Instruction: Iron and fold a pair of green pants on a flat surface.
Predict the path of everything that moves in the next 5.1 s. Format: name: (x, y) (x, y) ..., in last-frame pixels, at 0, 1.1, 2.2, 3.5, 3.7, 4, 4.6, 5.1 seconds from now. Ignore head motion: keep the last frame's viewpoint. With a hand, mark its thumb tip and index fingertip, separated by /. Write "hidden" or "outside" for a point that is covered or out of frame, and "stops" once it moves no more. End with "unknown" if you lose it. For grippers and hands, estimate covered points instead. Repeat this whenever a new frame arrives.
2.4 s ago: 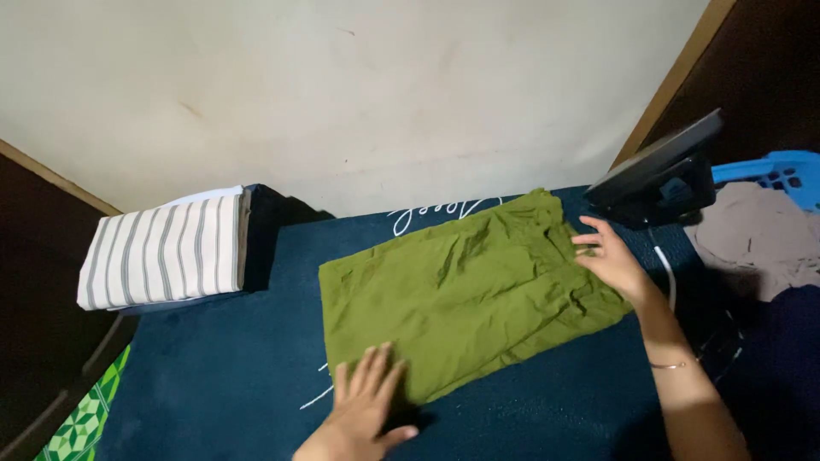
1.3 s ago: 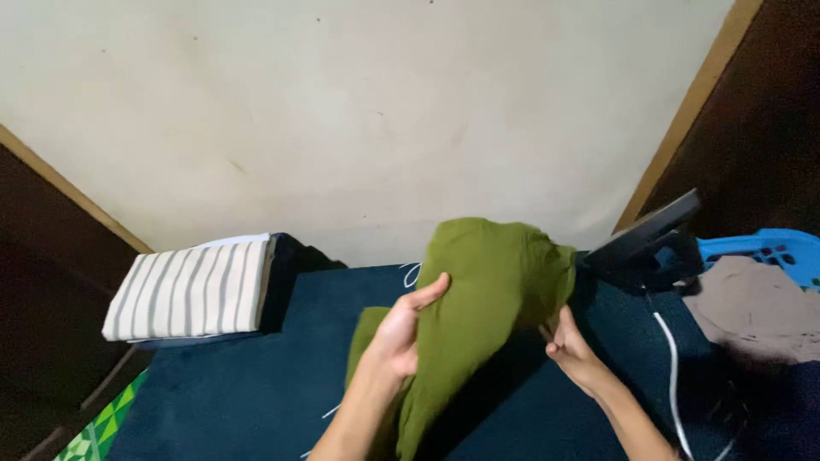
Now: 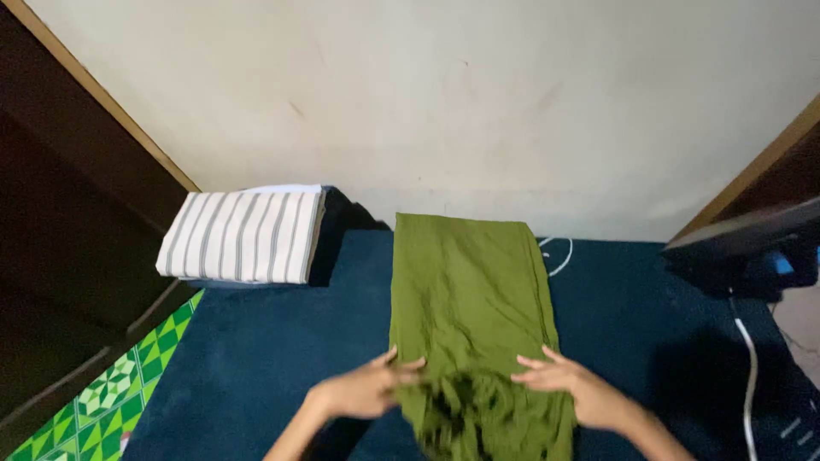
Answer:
green pants: (477, 336) (478, 298) (479, 332) (479, 324) (482, 324) (477, 339) (480, 388) (482, 395)
left hand: (392, 400)/(428, 382) (410, 298)/(387, 287) (400, 398)/(413, 373) (403, 303)/(413, 304) (419, 313)/(417, 300) (394, 386)/(397, 366) (428, 444)/(421, 380) (426, 445)/(433, 418)
right hand: (557, 396)/(519, 384) (545, 310)/(559, 285) (576, 408)/(542, 368) (545, 328)/(541, 317) (542, 328)/(542, 315) (582, 373)/(551, 367) (535, 438)/(524, 376) (542, 438)/(528, 406)

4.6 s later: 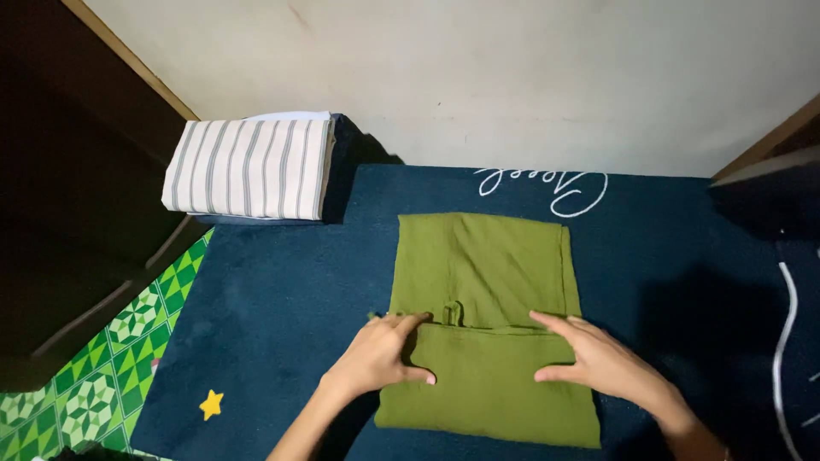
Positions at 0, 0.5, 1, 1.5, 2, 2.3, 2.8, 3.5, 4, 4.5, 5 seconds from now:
green pants: (487, 328) (489, 334) (484, 320) (489, 344) (486, 337) (491, 326) (485, 340) (487, 342) (484, 303) stops
left hand: (431, 383)/(425, 320) (429, 384)/(436, 358) (420, 336)/(435, 315) (412, 256)/(410, 256) (434, 228)/(423, 234) (431, 187)/(439, 198) (427, 269)/(431, 270) (429, 226)/(418, 220) (418, 202)/(403, 186) (446, 376)/(459, 345) (428, 313)/(410, 299)
right hand: (541, 378)/(534, 317) (549, 379)/(536, 346) (538, 342)/(530, 299) (571, 279)/(565, 267) (526, 253)/(542, 256) (554, 213)/(548, 214) (556, 302)/(564, 272) (531, 237)/(551, 236) (529, 221)/(539, 217) (528, 363)/(516, 340) (568, 318)/(568, 313)

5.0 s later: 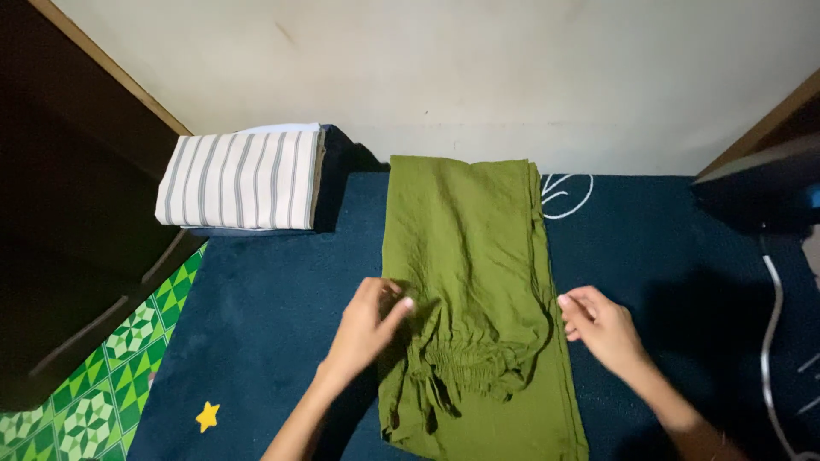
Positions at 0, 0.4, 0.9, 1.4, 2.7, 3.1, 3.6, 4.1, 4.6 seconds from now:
green pants: (469, 305) (469, 303) (471, 281) (468, 242) (475, 297) (466, 295) (464, 265) (466, 276) (469, 303)
left hand: (416, 313)/(398, 300) (428, 329)/(401, 282) (415, 201)/(395, 190) (410, 168)/(413, 144) (387, 384)/(445, 365) (385, 336)/(411, 320) (396, 269)/(417, 283) (397, 322)/(403, 314) (397, 347)/(410, 346)
right hand: (556, 314)/(556, 310) (532, 269)/(539, 271) (506, 187)/(527, 191) (510, 164)/(508, 147) (568, 356)/(510, 360) (560, 319)/(539, 326) (520, 273)/(520, 247) (542, 319)/(534, 300) (556, 346)/(542, 326)

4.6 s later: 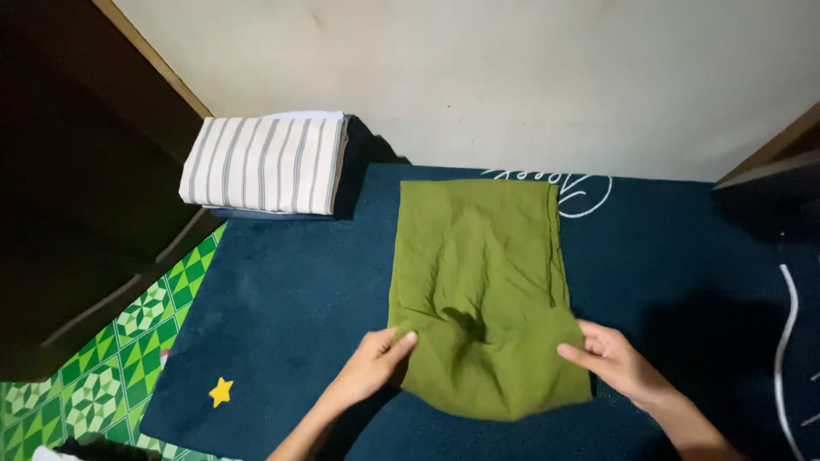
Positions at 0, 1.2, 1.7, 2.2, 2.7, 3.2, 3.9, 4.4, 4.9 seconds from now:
green pants: (484, 297) (489, 286) (478, 293) (485, 290) (480, 322) (485, 256) (482, 272) (474, 275) (488, 268)
left hand: (411, 337)/(422, 337) (406, 280)/(404, 279) (436, 337)/(427, 296) (427, 393)/(430, 332) (378, 395)/(392, 369) (417, 246)/(422, 235) (414, 222)/(398, 225) (462, 252)/(460, 223) (429, 258)/(383, 246)
right hand: (569, 346)/(555, 326) (581, 284)/(576, 265) (535, 350)/(536, 304) (533, 398)/(518, 328) (596, 404)/(555, 372) (551, 246)/(540, 244) (552, 238)/(562, 229) (467, 257)/(483, 223) (534, 257)/(581, 237)

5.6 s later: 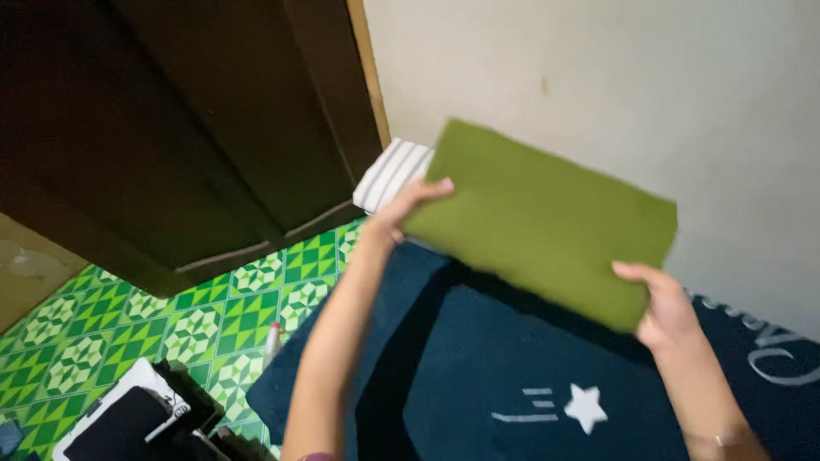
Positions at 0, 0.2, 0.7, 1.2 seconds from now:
green pants: (541, 223) (461, 169) (441, 187) (444, 191)
left hand: (451, 187)/(463, 180) (387, 143)/(398, 145) (380, 152)/(383, 154) (441, 154)/(440, 142)
right hand: (621, 270)/(604, 250) (524, 207)/(506, 201) (492, 185)/(485, 186) (448, 183)/(456, 158)

